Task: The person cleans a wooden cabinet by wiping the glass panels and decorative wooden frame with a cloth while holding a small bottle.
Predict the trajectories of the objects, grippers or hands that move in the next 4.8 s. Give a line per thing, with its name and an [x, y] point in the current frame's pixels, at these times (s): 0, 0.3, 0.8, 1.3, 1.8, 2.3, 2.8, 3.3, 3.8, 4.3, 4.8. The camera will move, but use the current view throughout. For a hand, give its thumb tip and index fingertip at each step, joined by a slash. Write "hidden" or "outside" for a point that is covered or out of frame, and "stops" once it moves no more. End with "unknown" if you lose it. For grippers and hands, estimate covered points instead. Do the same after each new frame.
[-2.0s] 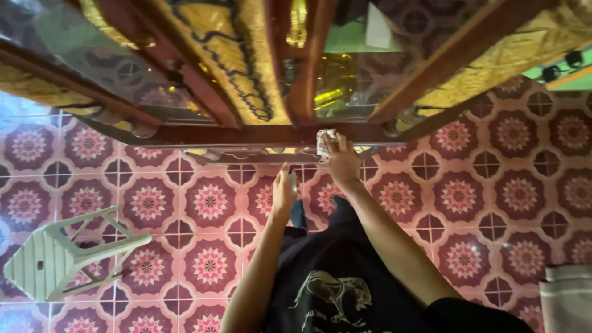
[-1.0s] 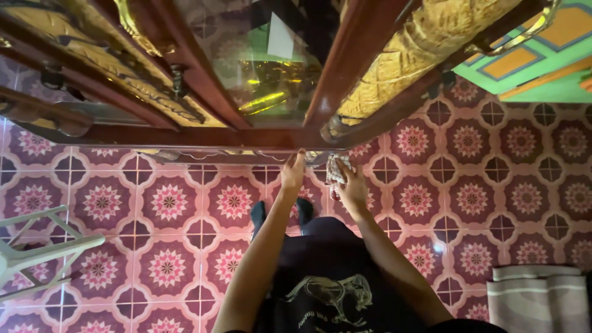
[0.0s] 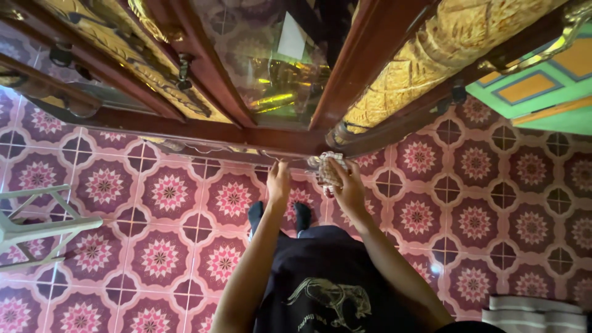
white checkered cloth: [327, 169] [321, 153] [309, 149] [305, 150] [293, 145] [311, 150] [288, 143] [313, 148] [287, 147] [313, 149] [322, 131]
small clear spray bottle: [285, 178] [283, 184] [271, 187] [276, 190] [271, 187] [264, 186] [258, 184] stops
left hand: [282, 159]/[288, 158] [274, 165]/[283, 168] [262, 169]/[273, 177] [267, 176]/[276, 176] [261, 171]/[269, 169] [256, 168]/[264, 179] [251, 167]/[259, 178] [250, 165]/[260, 175] [250, 164]/[259, 174] [257, 163]/[267, 173] [254, 166]/[263, 177]
right hand: [337, 183]/[332, 159] [328, 173]/[325, 150] [310, 160]/[312, 144] [316, 160]/[311, 140] [305, 156]/[294, 139] [319, 159]/[314, 140] [296, 159]/[288, 135] [318, 159]/[318, 138] [295, 156]/[292, 138] [318, 160]/[315, 140] [327, 149]/[325, 125]

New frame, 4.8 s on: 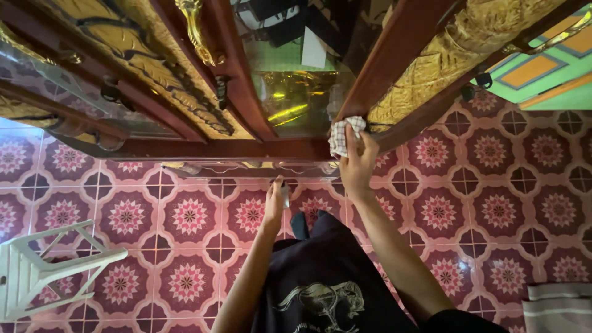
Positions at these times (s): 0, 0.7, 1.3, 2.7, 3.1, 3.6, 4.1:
white checkered cloth: [345, 135] [345, 130] [345, 130] [349, 125] [349, 124] [347, 129] [351, 122]
right hand: [351, 152]/[348, 128] [350, 137]/[349, 121] [346, 133]/[348, 120] [342, 138]/[345, 119] [352, 136]/[346, 116] [348, 138]/[341, 127] [351, 134]/[345, 120]

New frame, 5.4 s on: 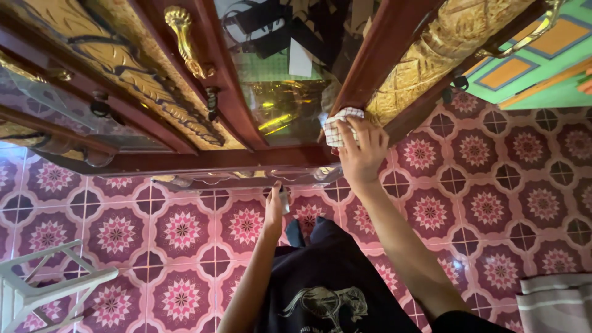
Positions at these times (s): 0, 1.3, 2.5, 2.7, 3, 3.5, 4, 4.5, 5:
white checkered cloth: [340, 126] [338, 132] [329, 144] [325, 151] [335, 165] [336, 177] [334, 170] [327, 146] [327, 146]
small clear spray bottle: [284, 201] [282, 203] [286, 198] [289, 195] [303, 182] [314, 172] [307, 179] [292, 186] [291, 188]
left hand: [276, 183]/[287, 192] [274, 186]/[284, 195] [280, 180]/[289, 190] [283, 177]/[292, 187] [300, 166]/[307, 175] [316, 158]/[319, 166] [307, 164]/[311, 172] [288, 169]/[293, 176] [285, 172]/[291, 179]
right hand: [348, 137]/[341, 122] [347, 138]/[339, 125] [330, 146]/[329, 138] [331, 156]/[323, 148] [327, 171]/[327, 163] [343, 191]/[337, 176] [340, 183]/[333, 167] [333, 151]/[327, 139] [331, 157]/[327, 142]

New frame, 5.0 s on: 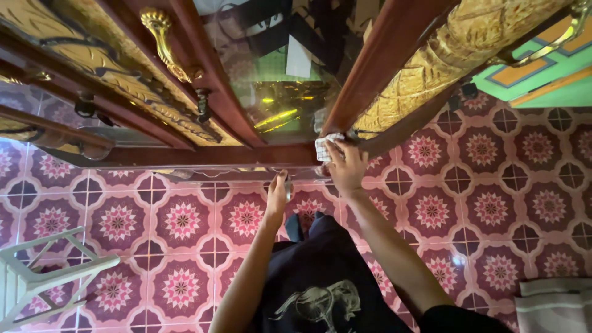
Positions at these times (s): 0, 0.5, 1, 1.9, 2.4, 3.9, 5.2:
white checkered cloth: [327, 147] [323, 151] [325, 149] [323, 153] [304, 156] [313, 155] [324, 147]
left hand: [283, 172]/[289, 180] [280, 173]/[288, 178] [280, 176]/[289, 182] [279, 175]/[288, 183] [274, 171]/[284, 176] [274, 175]/[282, 175] [271, 179]/[280, 185]
right hand: [330, 158]/[326, 144] [327, 156]/[321, 148] [331, 155]/[324, 145] [322, 158]/[319, 148] [302, 163]/[296, 152] [314, 164]/[309, 151] [329, 149]/[324, 143]

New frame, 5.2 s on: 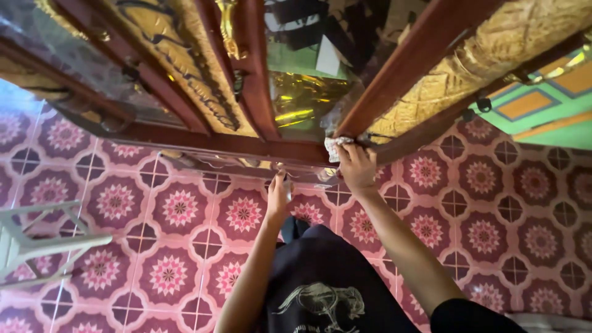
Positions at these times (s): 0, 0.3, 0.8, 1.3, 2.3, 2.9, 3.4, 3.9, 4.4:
white checkered cloth: [337, 148] [329, 156] [316, 155] [290, 154] [256, 141] [255, 141] [267, 148] [249, 126] [256, 140]
small clear spray bottle: [289, 189] [279, 199] [274, 202] [253, 194] [230, 179] [221, 177] stops
left hand: [281, 172]/[288, 180] [270, 182]/[279, 188] [262, 188]/[273, 187] [240, 181]/[246, 177] [220, 161]/[232, 165] [213, 160]/[225, 166] stops
right hand: [341, 150]/[337, 143] [336, 159]/[330, 152] [322, 165]/[316, 151] [293, 158]/[287, 149] [248, 161]/[256, 138] [257, 145]/[256, 133] [268, 149]/[267, 144] [250, 126]/[249, 120] [260, 139]/[255, 132]

